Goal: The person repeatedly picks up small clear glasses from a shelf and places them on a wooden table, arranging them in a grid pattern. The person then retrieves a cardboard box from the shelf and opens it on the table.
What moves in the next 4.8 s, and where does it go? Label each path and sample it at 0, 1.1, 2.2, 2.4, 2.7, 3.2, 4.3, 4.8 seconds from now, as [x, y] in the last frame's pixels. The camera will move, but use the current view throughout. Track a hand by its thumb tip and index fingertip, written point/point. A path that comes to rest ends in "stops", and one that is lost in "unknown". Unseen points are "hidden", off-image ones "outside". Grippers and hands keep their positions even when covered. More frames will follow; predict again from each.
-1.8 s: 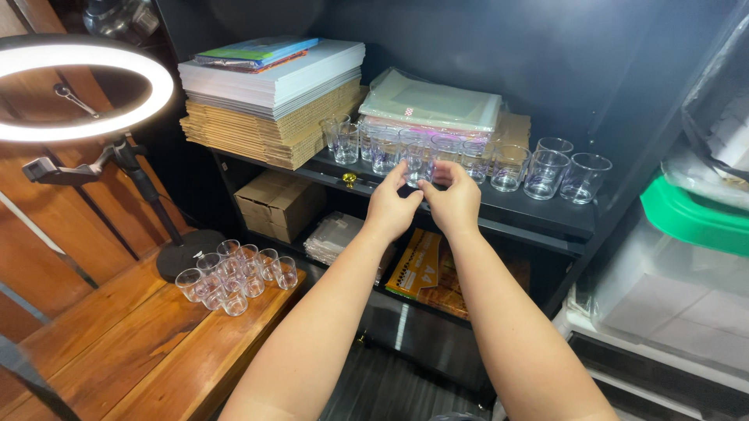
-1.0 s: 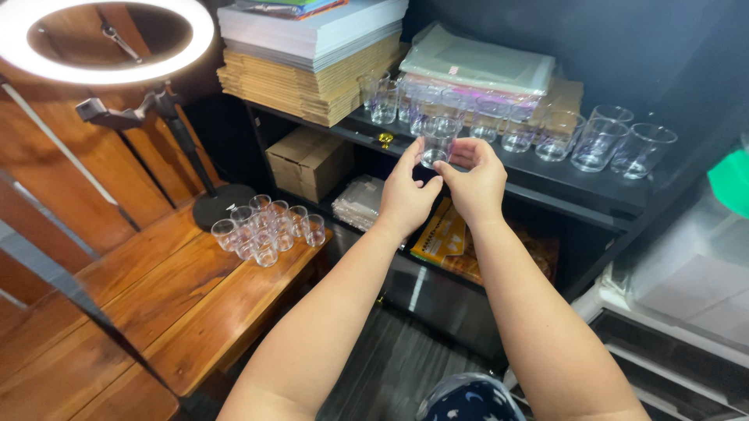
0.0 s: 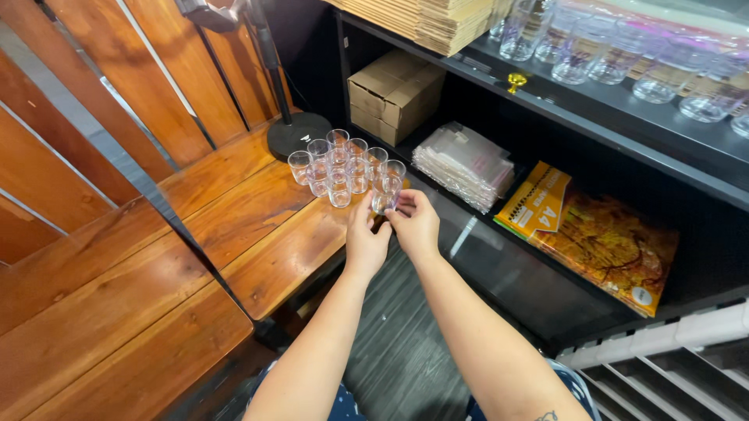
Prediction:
left hand: [389, 224]/[370, 193] [379, 220]/[361, 194] [379, 225]/[360, 194] [379, 225]/[360, 195] [380, 226]/[364, 199] [399, 242]/[404, 220] [627, 216]/[660, 192] outside
right hand: [386, 211]/[401, 193] [376, 209]/[389, 195] [376, 217]/[389, 191] [375, 219]/[391, 192] [379, 217]/[395, 196] [402, 236]/[403, 221] [630, 202]/[643, 191] outside

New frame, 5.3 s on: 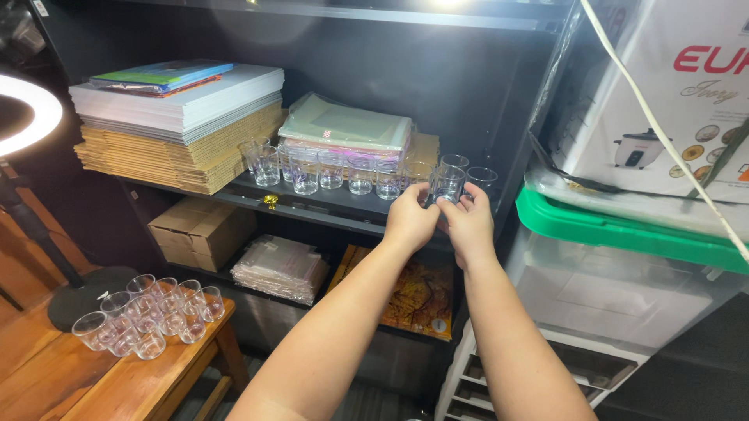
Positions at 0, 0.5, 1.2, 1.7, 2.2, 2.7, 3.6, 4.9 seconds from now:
small clear glass: [446, 186] [444, 187] [445, 194] [440, 200] [365, 219] [248, 278] [167, 347] [168, 345]
left hand: [440, 201]/[426, 188] [443, 201]/[430, 190] [441, 216]/[429, 191] [432, 216]/[426, 195] [361, 239]/[353, 218] [249, 297]/[236, 278] [181, 359]/[163, 346] [187, 370]/[157, 353]
right hand: [437, 197]/[466, 184] [436, 197]/[460, 191] [442, 203]/[461, 192] [433, 212]/[452, 197] [365, 232]/[383, 215] [252, 294]/[270, 269] [182, 355]/[199, 331] [190, 362]/[201, 340]

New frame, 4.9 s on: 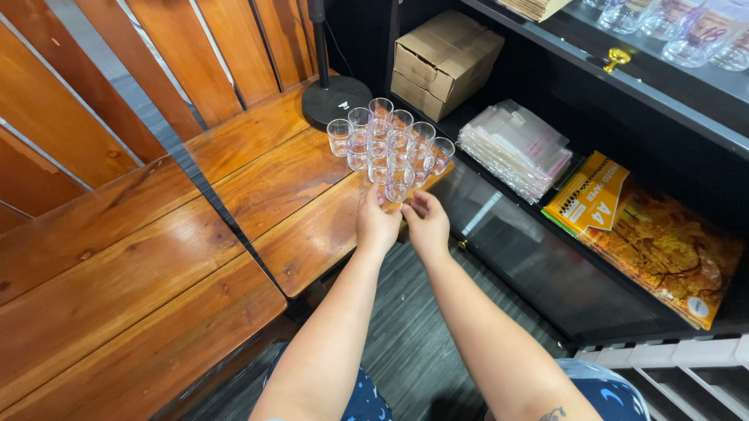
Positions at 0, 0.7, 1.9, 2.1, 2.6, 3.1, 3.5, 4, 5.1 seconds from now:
left hand: [398, 211]/[376, 183] [366, 244]/[358, 240] [352, 228]/[360, 231] [346, 230]/[354, 234] [338, 231]/[342, 235] [344, 260]/[344, 235] [360, 261]/[349, 241] [393, 211]/[383, 201] [409, 60]/[387, 51]
right hand: [403, 206]/[416, 189] [372, 253]/[368, 226] [361, 236]/[364, 237] [362, 243]/[364, 238] [376, 257]/[363, 235] [370, 268]/[365, 239] [369, 265]/[365, 241] [416, 172]/[413, 168] [441, 94]/[466, 101]

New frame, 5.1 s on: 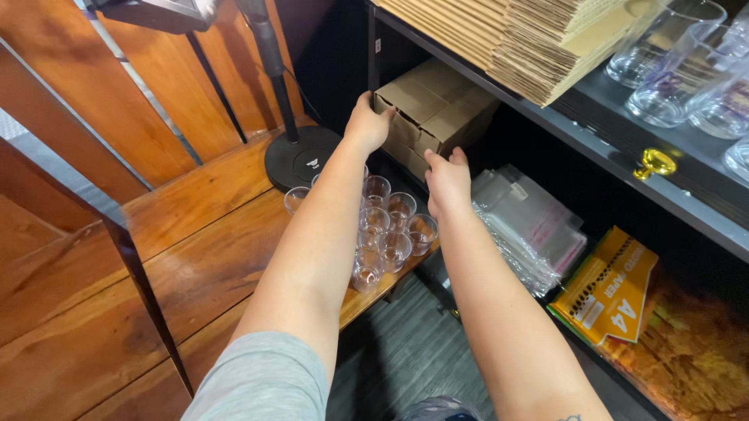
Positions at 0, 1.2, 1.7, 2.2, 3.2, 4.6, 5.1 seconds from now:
cardboard box with dividers: [435, 108] [425, 115] [409, 126] [294, 218] [225, 321] [226, 308] [223, 315]
left hand: [392, 106]/[368, 93] [384, 125]/[366, 103] [358, 151]/[332, 111] [224, 270]/[181, 214] [133, 342]/[128, 306] [131, 262]/[139, 264] [129, 264]/[123, 270]
right hand: [426, 148]/[459, 153] [432, 150]/[446, 151] [414, 193]/[437, 181] [308, 338]/[338, 290] outside/[198, 420] [281, 325]/[283, 279] [279, 327]/[281, 281]

